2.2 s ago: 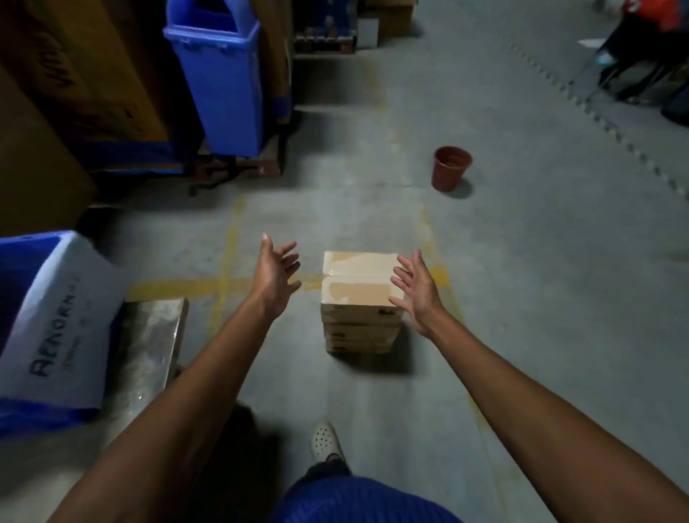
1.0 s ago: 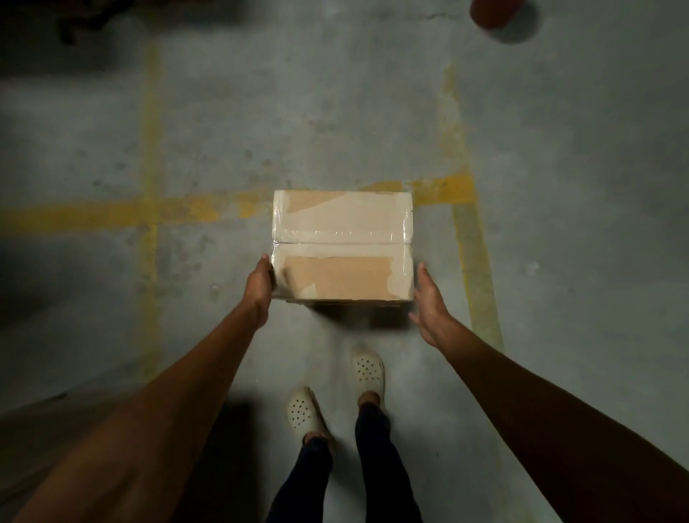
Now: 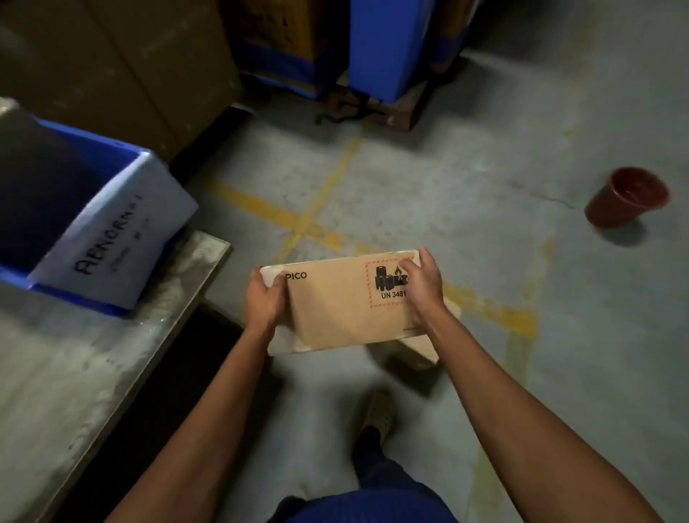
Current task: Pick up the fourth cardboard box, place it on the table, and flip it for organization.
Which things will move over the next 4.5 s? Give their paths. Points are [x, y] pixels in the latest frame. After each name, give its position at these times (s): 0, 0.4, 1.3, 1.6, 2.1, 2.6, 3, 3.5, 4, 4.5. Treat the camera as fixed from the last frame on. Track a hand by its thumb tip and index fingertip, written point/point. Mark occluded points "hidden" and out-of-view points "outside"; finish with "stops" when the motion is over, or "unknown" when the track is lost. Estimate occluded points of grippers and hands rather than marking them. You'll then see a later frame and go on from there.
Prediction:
taped PICO cardboard box: [342, 302] [181, 373] outside outside outside stops
left hand: [282, 274]/[275, 272] [40, 392]/[16, 373] outside outside outside outside outside outside outside outside
right hand: [400, 261]/[420, 246] [210, 309]/[238, 273] outside outside outside outside outside outside outside outside

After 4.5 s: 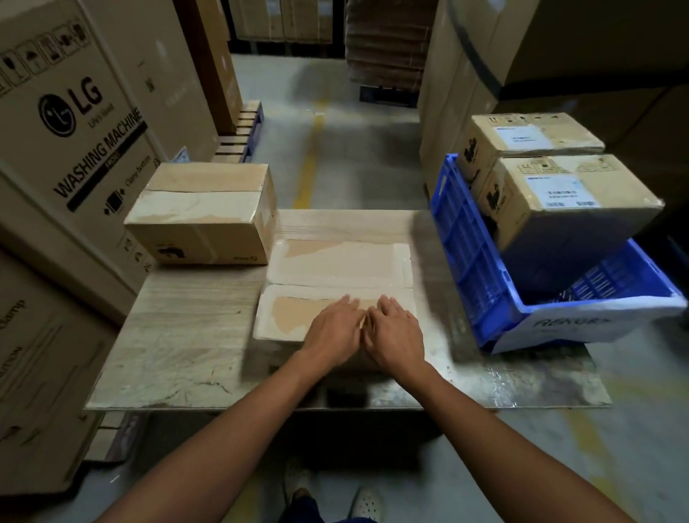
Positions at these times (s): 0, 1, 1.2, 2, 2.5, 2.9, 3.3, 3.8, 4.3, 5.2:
taped PICO cardboard box: [338, 297] [338, 297] [338, 297] [340, 295] [339, 255] stops
left hand: [357, 319]/[365, 303] [377, 274]/[377, 257] [381, 281]/[377, 260] [298, 236]/[277, 235] [265, 219]/[259, 237] [275, 263]/[260, 240] [297, 281]/[295, 259] [297, 246]/[302, 235] [317, 220]/[321, 210] [331, 258]/[334, 261]
right hand: [369, 324]/[372, 322] [380, 279]/[384, 265] [378, 287]/[384, 262] [388, 273]/[420, 252] [413, 231]/[425, 250] [389, 264]/[424, 258] [302, 279]/[313, 253] [304, 248]/[314, 245] [318, 226]/[327, 222] [339, 257]/[342, 264]

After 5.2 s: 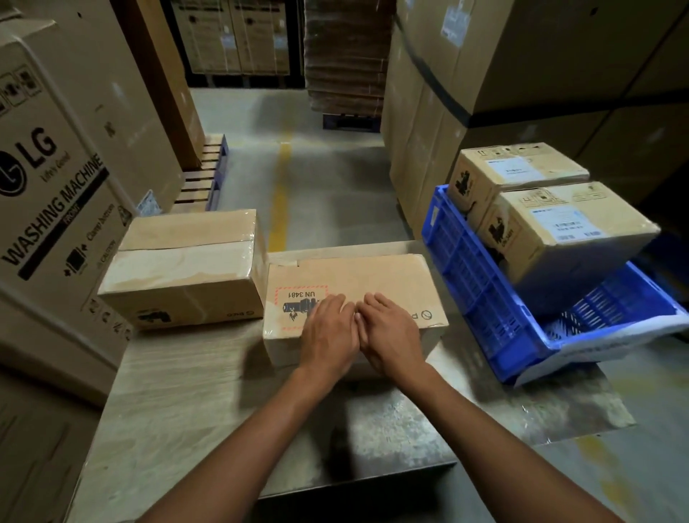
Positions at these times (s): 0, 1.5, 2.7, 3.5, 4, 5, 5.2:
taped PICO cardboard box: [353, 307] [352, 316] [357, 335] stops
left hand: [351, 317]/[351, 317] [317, 281]/[289, 266] [320, 377]/[317, 361] [315, 332]/[315, 324] [324, 306]/[314, 284] [365, 346]/[364, 331] [380, 371]/[378, 359]
right hand: [360, 314]/[362, 320] [399, 301]/[426, 270] [348, 370]/[345, 347] [318, 343]/[327, 335] [316, 326]/[331, 289] [380, 353]/[384, 346] [406, 370]/[410, 370]

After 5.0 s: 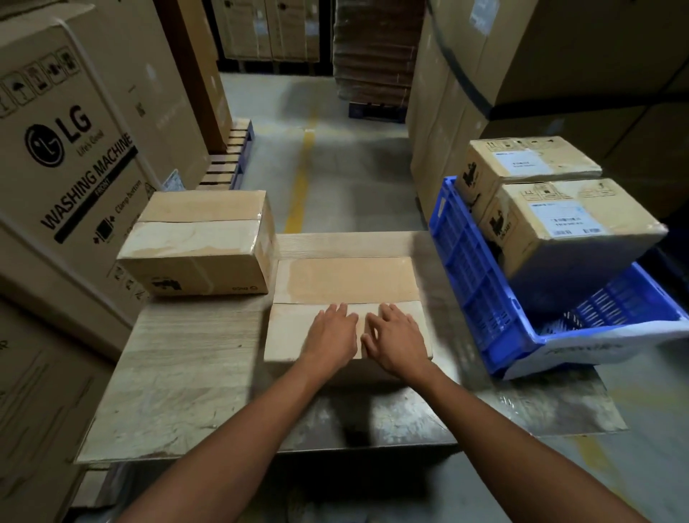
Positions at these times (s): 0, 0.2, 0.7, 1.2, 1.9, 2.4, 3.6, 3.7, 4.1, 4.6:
taped PICO cardboard box: [347, 315] [347, 315] [347, 315] [347, 315] [354, 320] [357, 282] [353, 294] stops
left hand: [353, 325]/[355, 312] [364, 349]/[365, 338] [385, 334]/[385, 306] [382, 309]/[374, 283] [313, 303]/[296, 284] [259, 244]/[280, 258] [316, 274]/[312, 258] [312, 277]/[306, 252] [345, 266]/[341, 250] [363, 278]/[357, 279]
right hand: [367, 333]/[373, 327] [390, 350]/[394, 351] [389, 332]/[393, 310] [385, 311]/[390, 284] [389, 317]/[414, 310] [407, 294]/[436, 271] [320, 284]/[331, 275] [318, 289]/[326, 267] [340, 279]/[352, 252] [369, 284]/[386, 262]

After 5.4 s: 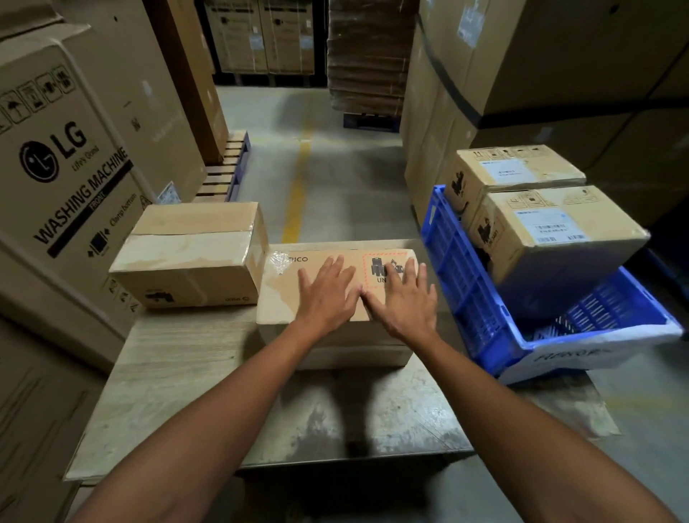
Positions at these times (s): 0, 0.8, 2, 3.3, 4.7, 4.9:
taped PICO cardboard box: [342, 304] [339, 320] [334, 320] [337, 318] [278, 308] [278, 308]
left hand: [356, 284]/[352, 266] [270, 285]/[253, 292] [301, 335]/[297, 308] [300, 305]/[289, 296] [263, 323]/[266, 307] [276, 304]/[276, 288]
right hand: [365, 286]/[392, 261] [375, 320]/[403, 278] [304, 335]/[314, 321] [382, 309]/[405, 277] [287, 326]/[290, 315] [285, 297]/[296, 290]

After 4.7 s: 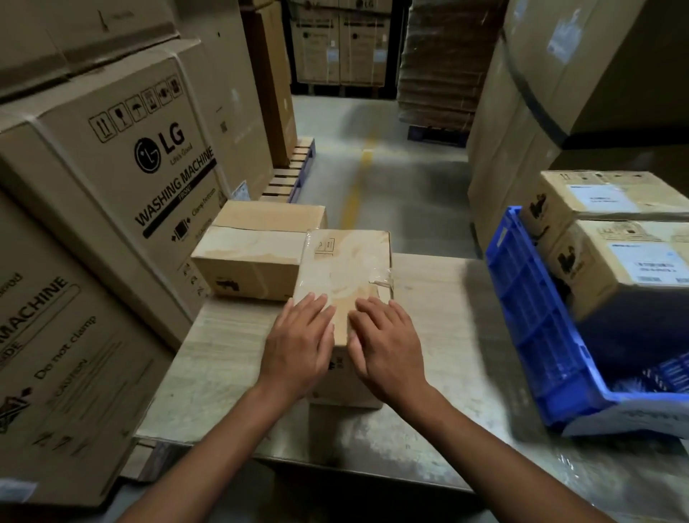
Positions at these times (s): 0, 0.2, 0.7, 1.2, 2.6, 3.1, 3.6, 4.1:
taped PICO cardboard box: [346, 311] [346, 311] [346, 311] [344, 307] [353, 317] [361, 313] [356, 305] [356, 305]
left hand: [330, 324]/[332, 309] [343, 308]/[344, 292] [331, 262]/[336, 257] [312, 235]/[307, 241] [310, 250]/[345, 267] [309, 264]/[336, 273] [308, 277]/[318, 278] [345, 308]/[355, 306]
right hand: [352, 331]/[354, 320] [353, 302]/[363, 297] [349, 264]/[364, 265] [383, 242]/[405, 240] [424, 265]/[390, 280] [437, 287]/[404, 287] [436, 294]/[418, 299] [355, 314]/[366, 310]

